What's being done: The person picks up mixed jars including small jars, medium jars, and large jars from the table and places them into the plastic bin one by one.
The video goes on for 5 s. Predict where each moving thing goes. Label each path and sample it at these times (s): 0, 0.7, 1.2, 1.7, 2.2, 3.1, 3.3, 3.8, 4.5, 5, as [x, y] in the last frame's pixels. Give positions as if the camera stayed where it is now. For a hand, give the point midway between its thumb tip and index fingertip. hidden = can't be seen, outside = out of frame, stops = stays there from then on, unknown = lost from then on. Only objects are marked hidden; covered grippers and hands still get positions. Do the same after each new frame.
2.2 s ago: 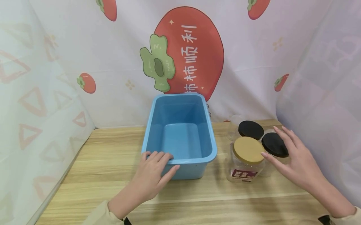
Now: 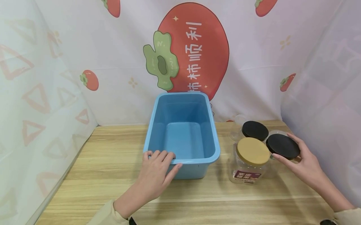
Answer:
clear round jar with black lid: [278, 156] [281, 157] [285, 159] [289, 157] [295, 153] [296, 144] [295, 143] [289, 136] [282, 127] [279, 122]
right hand: [284, 144] [286, 146] [290, 145] [295, 142] [296, 138] [295, 129] [293, 128] [283, 121] [274, 111] [270, 105]

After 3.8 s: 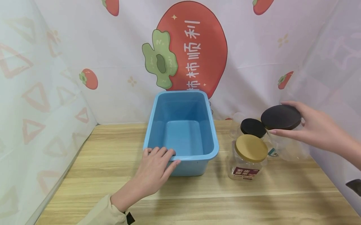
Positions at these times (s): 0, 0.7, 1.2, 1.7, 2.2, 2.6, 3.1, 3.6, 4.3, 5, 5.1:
clear round jar with black lid: [286, 133] [279, 123] [276, 118] [271, 114] [264, 111] [258, 109] [249, 107] [244, 105] [235, 101] [225, 100] [224, 101]
right hand: [280, 118] [271, 108] [268, 102] [262, 99] [254, 95] [247, 93] [238, 92] [232, 91] [220, 88] [211, 86] [210, 86]

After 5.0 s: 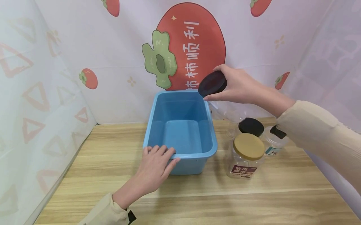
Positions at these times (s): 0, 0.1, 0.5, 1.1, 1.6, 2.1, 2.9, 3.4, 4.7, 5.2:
clear round jar with black lid: [223, 99] [222, 100] [216, 100] [210, 99] [202, 99] [194, 100] [188, 109] [187, 116] [192, 140] [192, 140]
right hand: [210, 85] [209, 85] [203, 85] [195, 82] [189, 83] [182, 84] [177, 93] [177, 98] [196, 97] [209, 98]

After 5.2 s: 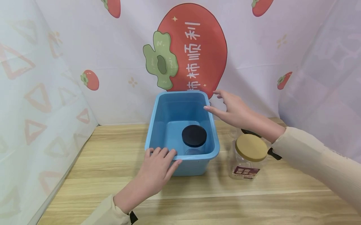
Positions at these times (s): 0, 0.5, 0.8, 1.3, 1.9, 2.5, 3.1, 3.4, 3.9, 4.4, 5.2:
right hand: [210, 99] [217, 104] [223, 110] [231, 119] [236, 126] [242, 131] [244, 136] [246, 139] [250, 143] [250, 146] [249, 149]

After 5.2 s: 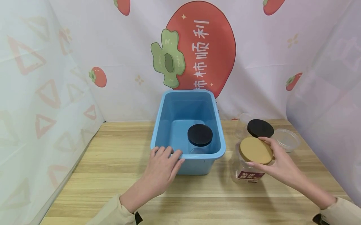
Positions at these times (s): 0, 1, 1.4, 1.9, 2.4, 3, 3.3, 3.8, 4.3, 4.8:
gold-lidded jar with purple label: [252, 161] [250, 162] [251, 164] [251, 165] [253, 165] [256, 165] [259, 165] [261, 163] [262, 160] [262, 155]
right hand: [256, 150] [255, 153] [254, 152] [250, 149] [249, 148] [247, 148] [248, 147] [249, 145] [247, 142] [247, 136]

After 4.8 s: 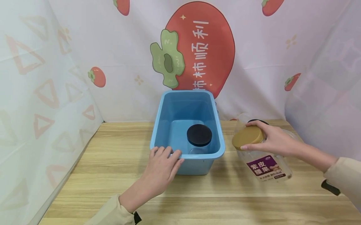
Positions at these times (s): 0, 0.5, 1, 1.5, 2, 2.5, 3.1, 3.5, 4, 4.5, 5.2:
gold-lidded jar with purple label: [261, 154] [259, 148] [257, 139] [254, 132] [250, 130] [249, 125] [243, 119] [238, 114] [234, 110] [228, 106] [222, 99]
right hand: [246, 136] [246, 130] [244, 120] [241, 114] [237, 110] [235, 104] [228, 99] [222, 95] [218, 91] [214, 87] [207, 79]

